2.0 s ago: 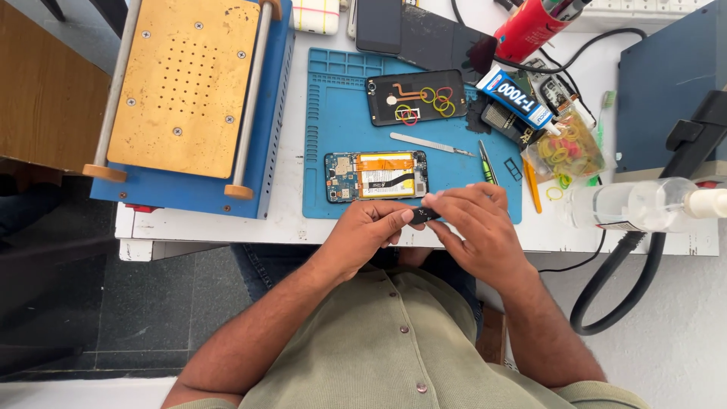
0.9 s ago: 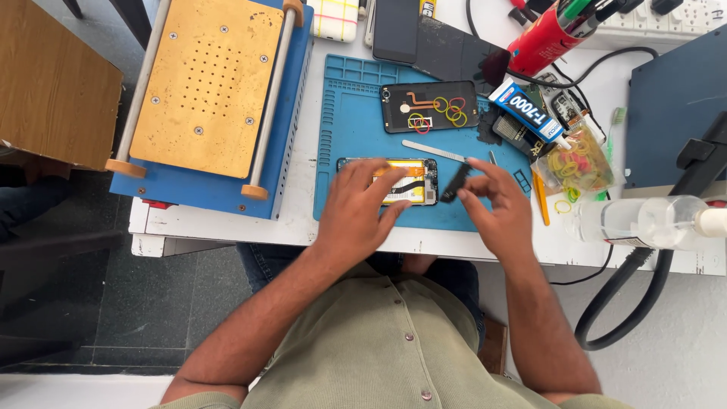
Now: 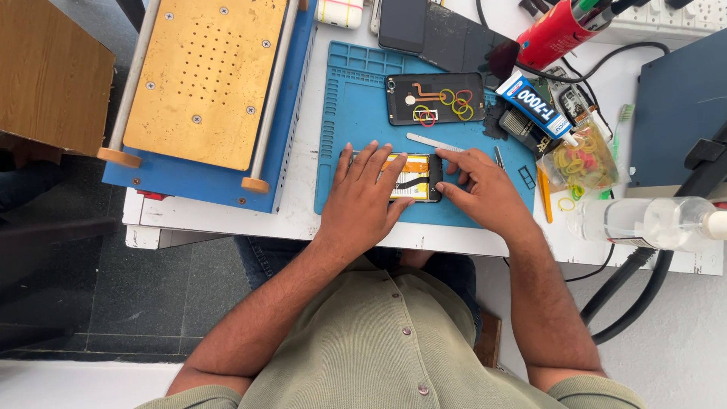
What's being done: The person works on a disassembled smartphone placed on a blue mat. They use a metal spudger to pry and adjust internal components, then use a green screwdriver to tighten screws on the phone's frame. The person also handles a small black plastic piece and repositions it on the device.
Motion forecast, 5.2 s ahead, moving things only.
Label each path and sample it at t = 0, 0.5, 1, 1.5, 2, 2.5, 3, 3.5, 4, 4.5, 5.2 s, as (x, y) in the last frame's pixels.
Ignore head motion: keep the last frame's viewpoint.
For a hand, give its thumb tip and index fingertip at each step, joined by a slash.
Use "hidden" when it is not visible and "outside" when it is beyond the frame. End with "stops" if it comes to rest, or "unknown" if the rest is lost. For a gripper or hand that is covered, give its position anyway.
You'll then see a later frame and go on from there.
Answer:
small black plastic cover piece: (435, 177) (435, 178) (436, 181) (477, 220) (450, 187) (436, 182) (436, 180) (433, 184) (431, 183) (424, 189) (424, 189)
left hand: (410, 202)/(400, 156) (410, 203)/(400, 158) (412, 210)/(402, 158) (412, 206)/(403, 155) (412, 207)/(403, 158) (412, 207)/(402, 157) (411, 205)/(402, 157) (401, 206)/(420, 185) (411, 205)/(425, 182) (411, 211)/(421, 187) (431, 212)/(428, 191)
right hand: (439, 191)/(437, 151) (440, 190)/(435, 151) (440, 202)/(438, 158) (496, 224)/(504, 230) (460, 183)/(461, 166) (440, 182)/(434, 157) (432, 205)/(435, 155) (431, 207)/(433, 163) (433, 220)/(438, 199) (479, 211)/(480, 202) (520, 208)/(525, 200)

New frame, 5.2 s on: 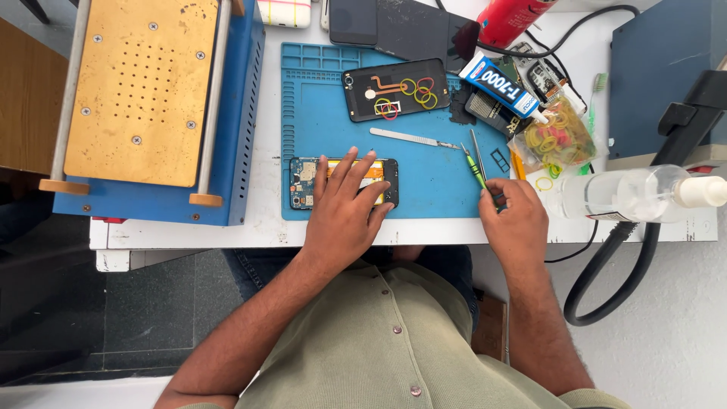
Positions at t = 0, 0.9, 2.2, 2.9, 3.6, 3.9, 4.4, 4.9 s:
green screwdriver: (477, 174) (489, 199) (411, 220) (417, 227) (434, 227) (453, 220) (489, 200) (501, 204)
left hand: (389, 207)/(384, 186) (379, 203)/(381, 193) (387, 217)/(393, 183) (382, 216)/(383, 180) (380, 217)/(382, 181) (378, 218)/(380, 183) (400, 200)/(393, 207) (416, 189)/(416, 181)
right hand: (484, 194)/(489, 185) (472, 198)/(477, 190) (385, 238)/(392, 191) (397, 219)/(392, 195) (427, 208)/(411, 196) (440, 198)/(432, 187) (482, 223)/(490, 171) (488, 222)/(536, 169)

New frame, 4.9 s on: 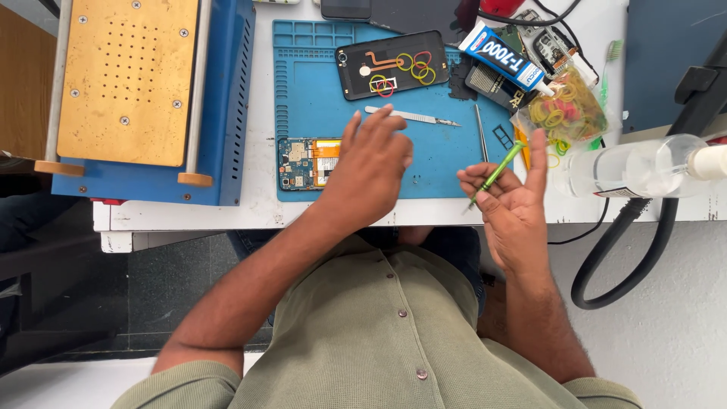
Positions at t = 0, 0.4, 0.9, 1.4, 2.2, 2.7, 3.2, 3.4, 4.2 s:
green screwdriver: (495, 175) (479, 173) (443, 202) (425, 205) (408, 155) (381, 152) (384, 147) (386, 150) (390, 151)
left hand: (405, 160)/(405, 152) (367, 180)/(372, 180) (373, 188)/(389, 197) (376, 191)/(389, 193) (373, 202)/(366, 172) (371, 205)/(364, 174) (369, 202)/(363, 174) stops
right hand: (480, 194)/(533, 137) (460, 183)/(530, 132) (420, 208)/(483, 184) (404, 206)/(458, 193) (395, 162)/(428, 130) (376, 154)/(373, 121) (383, 146)/(382, 112) (379, 153)/(383, 117) (377, 152)/(384, 117)

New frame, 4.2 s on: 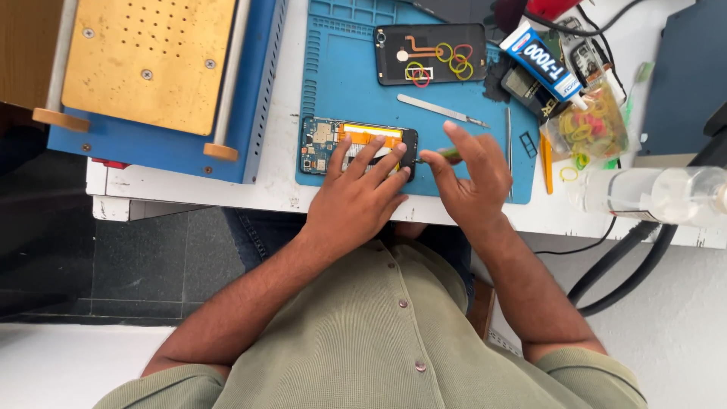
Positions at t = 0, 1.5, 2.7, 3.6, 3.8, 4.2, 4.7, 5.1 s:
green screwdriver: (443, 156) (518, 176) (480, 208) (473, 124) (458, 127) (440, 126) stops
left hand: (403, 200)/(403, 172) (425, 175)/(419, 173) (400, 178)/(410, 194) (423, 205)/(411, 149) (420, 202)/(409, 148) (417, 202)/(407, 148) (413, 197)/(406, 148) (407, 188)/(407, 148)
right hand: (426, 154)/(446, 120) (501, 176)/(570, 152) (449, 207)/(549, 203) (447, 125)/(511, 91) (438, 129)/(490, 95) (432, 135)/(450, 98) (425, 121)/(451, 79) (423, 120)/(450, 77)

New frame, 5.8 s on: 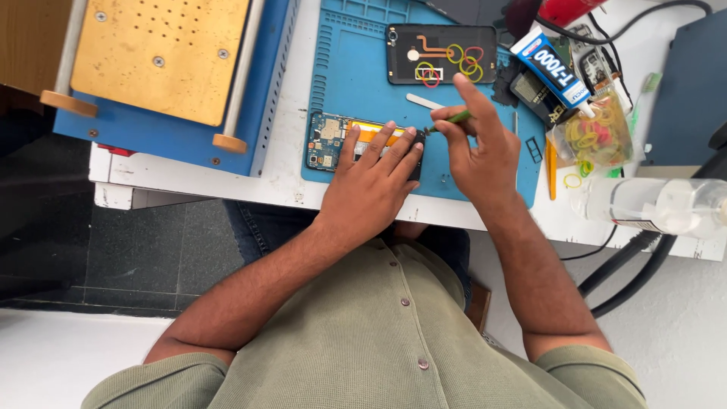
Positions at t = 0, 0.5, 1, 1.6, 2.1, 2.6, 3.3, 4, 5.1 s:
green screwdriver: (448, 123) (451, 121) (442, 121) (450, 125) (531, 175) (535, 184) (529, 219) (499, 236) (453, 195)
left hand: (413, 185)/(415, 146) (413, 185)/(416, 145) (412, 185)/(415, 146) (415, 189)/(417, 150) (447, 199)/(443, 192) (454, 178)/(451, 172) (439, 199)/(442, 210) (433, 197)/(437, 210) (396, 192)/(396, 161)
right hand: (439, 119)/(461, 75) (431, 121)/(454, 79) (429, 133)/(448, 81) (433, 131)/(458, 86) (509, 173)/(585, 155) (514, 180)/(586, 164) (500, 219)/(599, 205) (469, 229)/(564, 239) (437, 195)/(480, 175)

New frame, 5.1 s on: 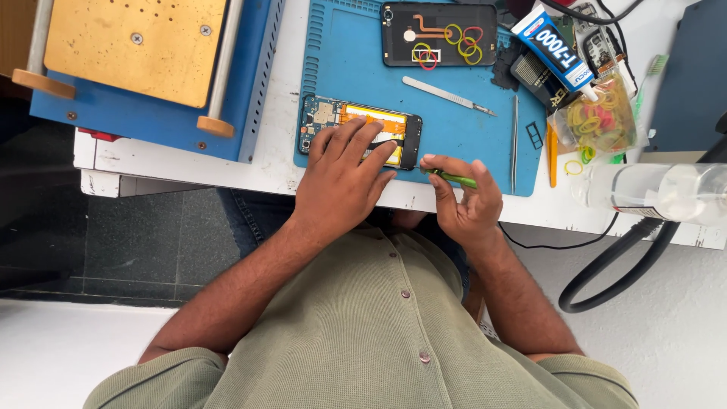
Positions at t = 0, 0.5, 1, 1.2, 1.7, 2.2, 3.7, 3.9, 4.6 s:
green screwdriver: (450, 177) (466, 169) (454, 166) (456, 168) (457, 172) (458, 176) (439, 168) (432, 163) (438, 158)
left hand: (390, 176)/(390, 143) (391, 179)/(393, 149) (399, 194)/(393, 186) (398, 193)/(390, 187) (398, 190)/(392, 182) (397, 190)/(391, 182) (403, 189)/(398, 167) stops
right hand: (433, 179)/(477, 156) (444, 174)/(508, 135) (438, 172)/(504, 122) (437, 172)/(503, 127) unknown

